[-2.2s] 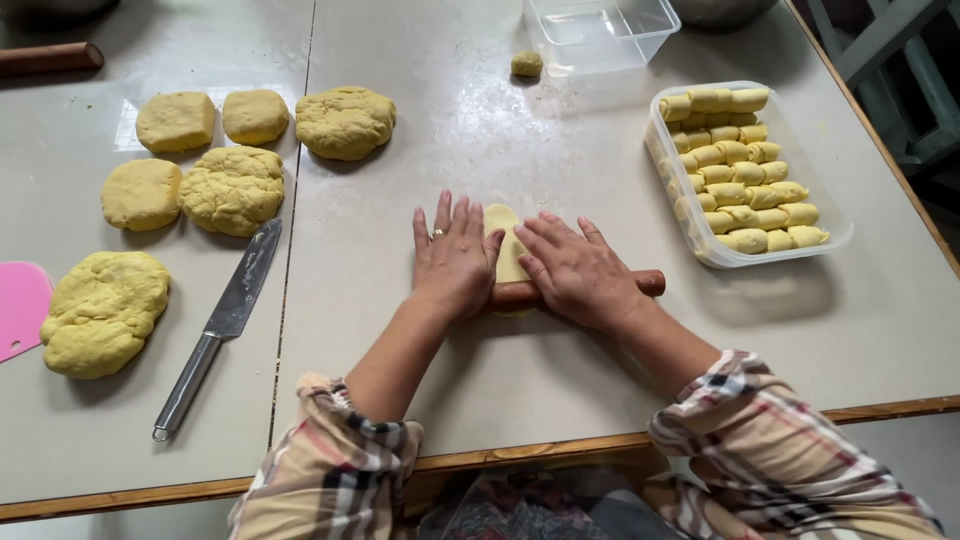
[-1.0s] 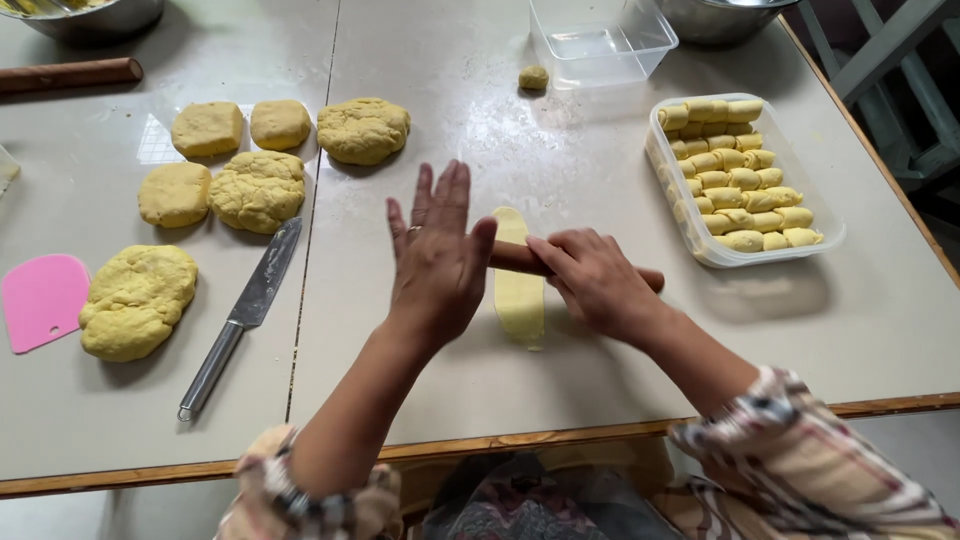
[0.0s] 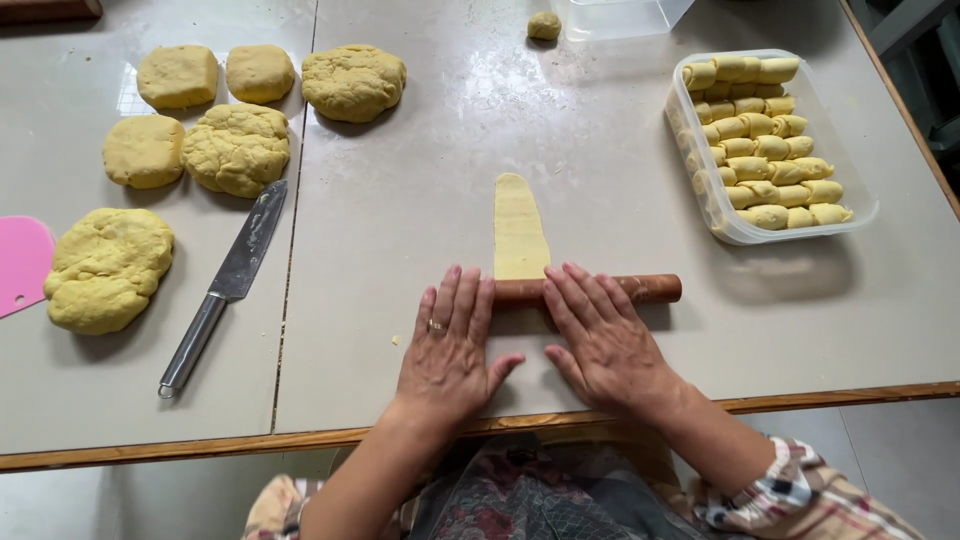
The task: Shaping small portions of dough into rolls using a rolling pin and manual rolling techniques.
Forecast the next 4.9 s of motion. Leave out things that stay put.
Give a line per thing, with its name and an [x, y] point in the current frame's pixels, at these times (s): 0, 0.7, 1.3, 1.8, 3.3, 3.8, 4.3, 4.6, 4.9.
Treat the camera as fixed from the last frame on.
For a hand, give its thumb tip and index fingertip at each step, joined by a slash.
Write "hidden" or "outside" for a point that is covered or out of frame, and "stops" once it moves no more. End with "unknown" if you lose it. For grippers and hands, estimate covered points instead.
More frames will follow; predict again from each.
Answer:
brown wooden rolling pin: [564, 291] [577, 334] [568, 211] [572, 160] [588, 120] stops
small yellow dough piece: [521, 247] [520, 245] [517, 252] [520, 256] [519, 260] [520, 267] [518, 271] [517, 274] [514, 283]
left hand: [526, 358]/[489, 281] [515, 359]/[489, 292] [514, 223]/[489, 174] [476, 101]/[438, 63] [494, 210]/[497, 194] [507, 210]/[501, 192] [506, 238]/[499, 210] [488, 250]/[489, 220] [497, 280]/[499, 252]
right hand: [543, 354]/[541, 286] [556, 352]/[540, 314] [538, 213]/[539, 164] [520, 165]/[517, 123] [534, 204]/[511, 168] [527, 207]/[510, 175] [518, 240]/[498, 204] [548, 232]/[516, 198] [538, 294]/[508, 255]

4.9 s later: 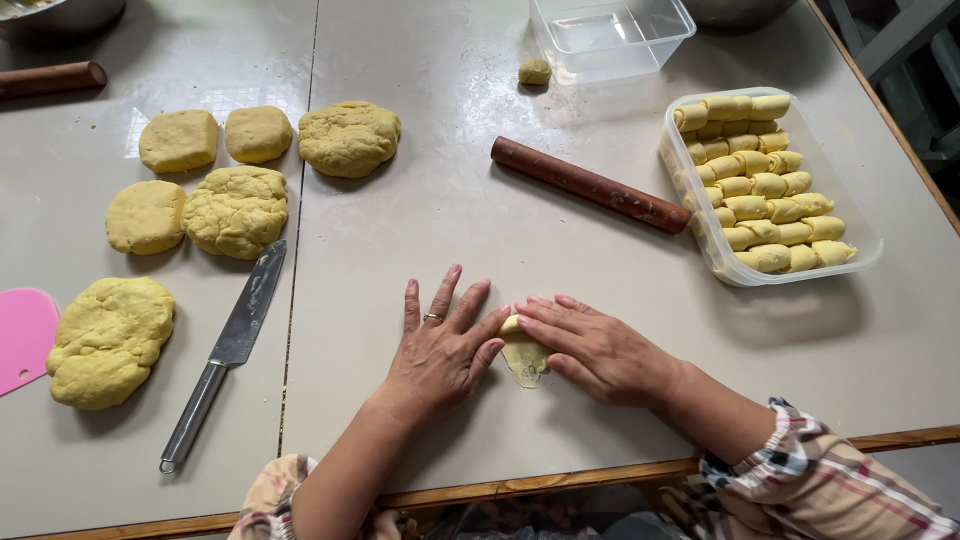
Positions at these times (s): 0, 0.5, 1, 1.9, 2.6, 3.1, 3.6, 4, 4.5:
small yellow dough piece: [522, 347] [523, 349] [528, 363] hidden [503, 391] [494, 322] [479, 367] hidden hidden
left hand: [505, 344]/[505, 311] [509, 362]/[507, 323] [511, 383]/[502, 328] [392, 361]/[356, 296] [388, 388]/[344, 327] [399, 370]/[352, 310] [382, 377]/[335, 316] [352, 391]/[304, 330] [331, 398]/[279, 340]
right hand: [548, 361]/[515, 320] [551, 376]/[516, 328] [557, 369]/[525, 324] [453, 397]/[425, 341] [517, 427]/[499, 382] [472, 284]/[463, 245] [471, 373]/[457, 323] [472, 474]/[455, 400] [468, 428]/[447, 379]

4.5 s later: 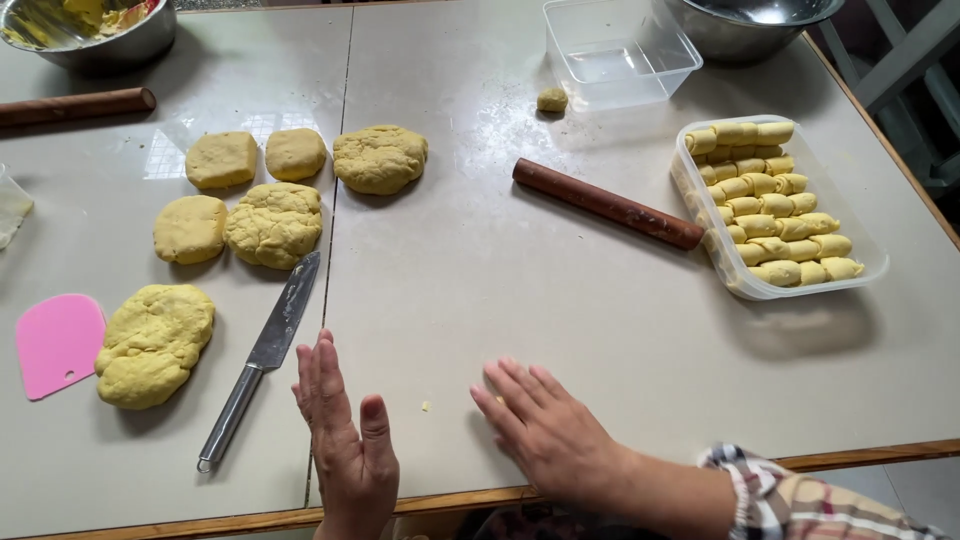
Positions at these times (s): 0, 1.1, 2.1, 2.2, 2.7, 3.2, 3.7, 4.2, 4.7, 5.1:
brown wooden rolling pin: [607, 202] [629, 297] [605, 274] [612, 282] [595, 256] [587, 230] [585, 219] [583, 255] [594, 303] [582, 297]
small yellow dough piece: hidden [542, 318] [547, 296] [549, 296] [544, 290] [542, 281] stops
left hand: [371, 402]/[323, 346] [555, 335]/[538, 327] [528, 239]/[500, 203] [526, 235]/[500, 198] [546, 235]/[531, 205] [531, 192]/[505, 161] [514, 147]/[501, 129] [540, 191]/[527, 172] [548, 323]/[530, 276] [534, 236]/[513, 217]
right hand: [494, 437]/[473, 389] [628, 312]/[595, 271] [580, 270]/[588, 259] [590, 276]/[578, 268] [564, 242]/[559, 233] [565, 212]/[564, 203] [554, 189]/[570, 192] [544, 261]/[562, 246] [562, 370]/[550, 315] [541, 249]/[543, 221]

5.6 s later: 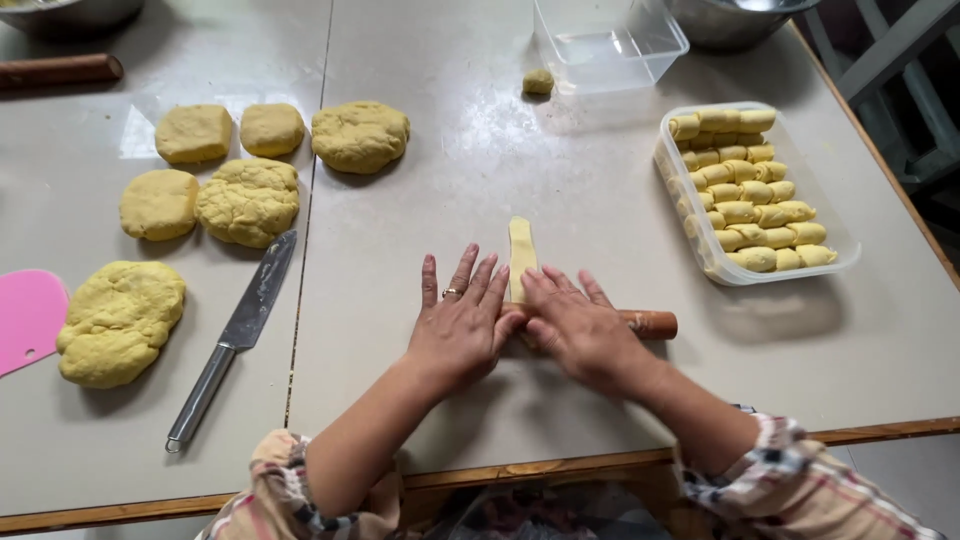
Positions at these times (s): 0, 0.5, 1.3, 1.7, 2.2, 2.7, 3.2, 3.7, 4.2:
brown wooden rolling pin: [566, 321] [568, 345] [588, 309] [573, 290] [555, 237] [549, 209] [564, 243] [561, 266] [568, 319]
small yellow dough piece: [522, 274] [521, 292] [523, 310] [523, 302] [521, 307] [517, 293] [525, 304] [520, 288] [521, 286]
left hand: [522, 315]/[504, 276] [522, 326]/[499, 280] [512, 303]/[496, 250] [531, 304]/[505, 254] [508, 187]/[478, 162] [508, 195]/[489, 168] [505, 270]/[496, 225] [512, 238]/[492, 219] [518, 257]/[497, 240]
right hand: [527, 328]/[519, 281] [522, 345]/[528, 291] [565, 313]/[552, 280] [529, 314]/[545, 252] [518, 203]/[520, 169] [525, 198]/[524, 172] [534, 271]/[538, 218] [524, 238]/[524, 218] [518, 271]/[519, 242]

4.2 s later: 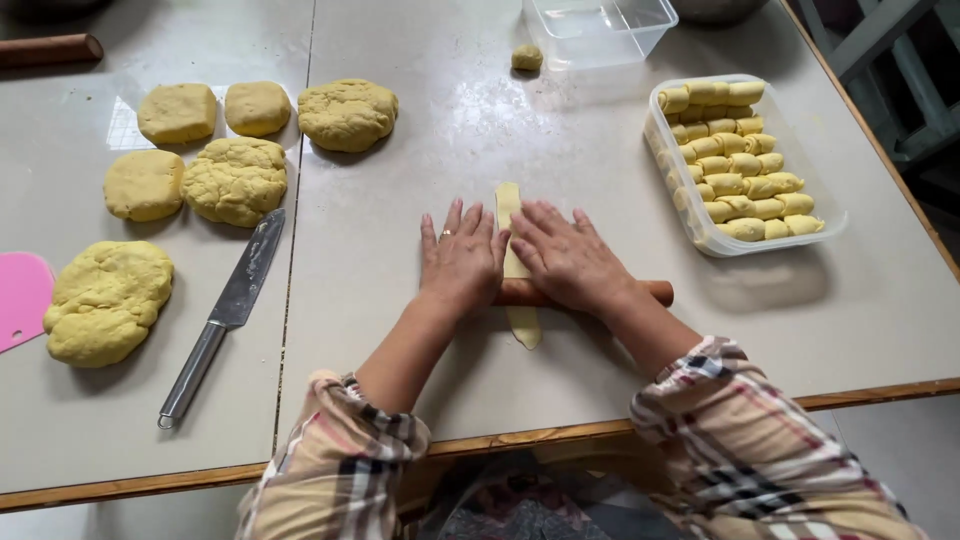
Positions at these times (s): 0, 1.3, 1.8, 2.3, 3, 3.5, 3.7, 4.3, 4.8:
brown wooden rolling pin: [561, 294] [626, 191] [617, 170] stops
small yellow dough piece: [514, 264] [517, 280] [515, 286] [514, 292] [514, 295] [515, 294] [514, 293] [515, 298] [515, 304]
left hand: [511, 234]/[490, 218] [483, 207]/[474, 181] [470, 203]/[478, 172] [475, 198]/[480, 172] [506, 208]/[504, 206] [505, 214]/[502, 213] [503, 223]/[502, 222] [509, 262]/[502, 229] [520, 268]/[505, 244]
right hand: [511, 247]/[512, 220] [591, 186]/[605, 159] [530, 205]/[505, 150] [521, 202]/[498, 161] [509, 208]/[504, 198] [510, 222]/[512, 216] [515, 235]/[505, 214] [519, 241]/[511, 237] [517, 271]/[515, 256]

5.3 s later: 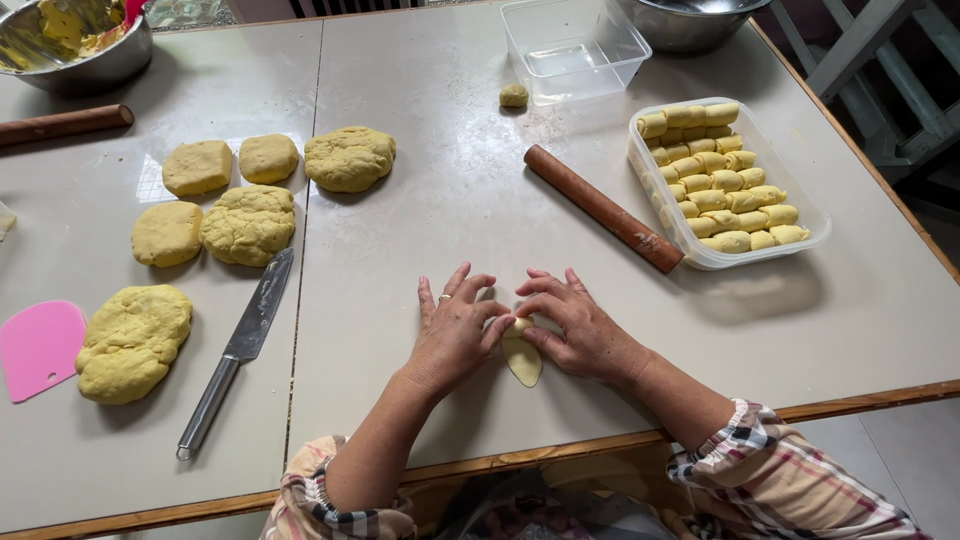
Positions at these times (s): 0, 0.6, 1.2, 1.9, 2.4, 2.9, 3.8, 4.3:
brown wooden rolling pin: [602, 208] [602, 208] [602, 208] [602, 208] [602, 208] [602, 208] [606, 212] [625, 256]
small yellow dough piece: [521, 347] [528, 363] [538, 401] [656, 143] stops
small yellow dough ball: [513, 96] [513, 96] [513, 96] [513, 96] [513, 96] [502, 102] [490, 248] [509, 309]
left hand: [514, 323]/[505, 321] [524, 371]/[513, 359] [527, 414]/[526, 385] [490, 388]/[435, 337] [476, 390]/[444, 345] unknown
right hand: [523, 337]/[518, 318] [528, 381]/[520, 339] [545, 420]/[528, 378] [663, 143]/[664, 138] [616, 102]/[612, 90] [501, 113]/[511, 101] [586, 213]/[577, 179] [596, 262]/[597, 225]

